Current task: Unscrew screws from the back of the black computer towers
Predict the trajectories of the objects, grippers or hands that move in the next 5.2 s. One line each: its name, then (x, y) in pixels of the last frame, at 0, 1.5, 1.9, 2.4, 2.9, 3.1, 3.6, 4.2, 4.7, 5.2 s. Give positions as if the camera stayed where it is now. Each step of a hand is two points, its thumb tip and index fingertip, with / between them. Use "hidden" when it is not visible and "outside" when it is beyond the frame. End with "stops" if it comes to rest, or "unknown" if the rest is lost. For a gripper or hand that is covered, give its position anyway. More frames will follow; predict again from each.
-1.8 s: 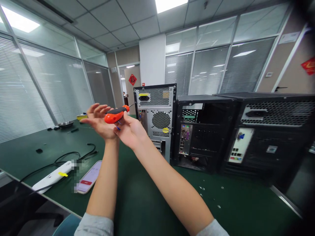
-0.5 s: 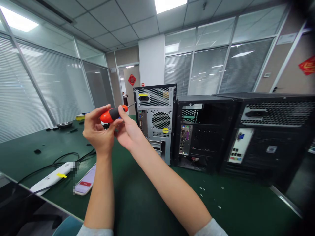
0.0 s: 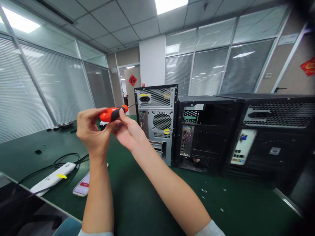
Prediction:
left hand: (117, 119)/(105, 110) (111, 118)/(104, 108) (110, 120)/(107, 109) (110, 122)/(105, 106) (109, 121)/(104, 105) (110, 121)/(108, 107) (115, 119)/(101, 104) (115, 115)/(102, 111) (114, 116)/(103, 108) (112, 117)/(101, 105)
right hand: (119, 109)/(118, 111) (121, 109)/(115, 112) (117, 106)/(112, 115) (117, 106)/(111, 115) (118, 107)/(113, 112) (118, 108)/(114, 110) (118, 111)/(115, 111) (116, 111)/(115, 112) (117, 114)/(116, 111) (117, 115)/(117, 110)

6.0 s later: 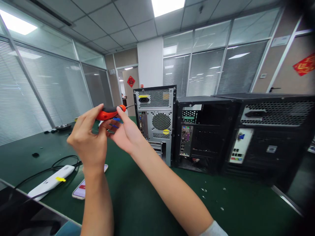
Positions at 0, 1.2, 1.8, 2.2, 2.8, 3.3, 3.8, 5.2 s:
left hand: (107, 119)/(102, 105) (104, 121)/(107, 105) (115, 119)/(97, 102) (108, 115)/(97, 109) (110, 116)/(100, 116) (110, 117)/(101, 112) (108, 118)/(101, 106) (101, 125)/(109, 112)
right hand: (117, 109)/(115, 113) (115, 109)/(113, 111) (116, 110)/(114, 111) (114, 114)/(113, 113) (114, 116)/(113, 114) (115, 116)/(115, 113) (117, 110)/(113, 114) (112, 104)/(112, 112)

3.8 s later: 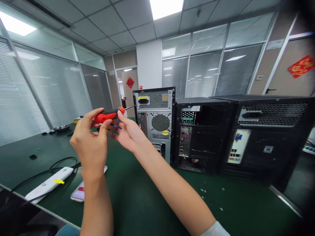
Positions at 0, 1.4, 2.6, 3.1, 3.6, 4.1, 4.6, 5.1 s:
left hand: (108, 120)/(102, 108) (101, 127)/(109, 113) (113, 127)/(115, 113) (114, 118)/(102, 115) (115, 119)/(104, 115) (115, 120)/(105, 115) (115, 120)/(105, 110) (113, 123)/(108, 110)
right hand: (117, 111)/(113, 115) (113, 106)/(112, 114) (117, 112)/(117, 112) (120, 110)/(112, 106) (118, 113)/(110, 107) (119, 113)/(113, 107) (117, 110)/(114, 107) (119, 110)/(118, 112)

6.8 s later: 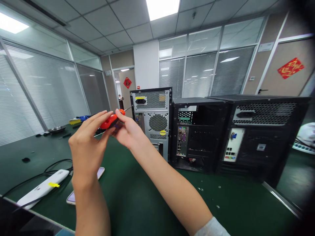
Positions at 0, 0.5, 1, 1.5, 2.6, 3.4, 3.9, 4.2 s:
left hand: (112, 127)/(114, 112) (113, 121)/(97, 112) (111, 121)/(100, 118) (111, 121)/(100, 118) (105, 126)/(107, 112) (103, 128)/(111, 115) (106, 128)/(112, 114) (113, 123)/(92, 106)

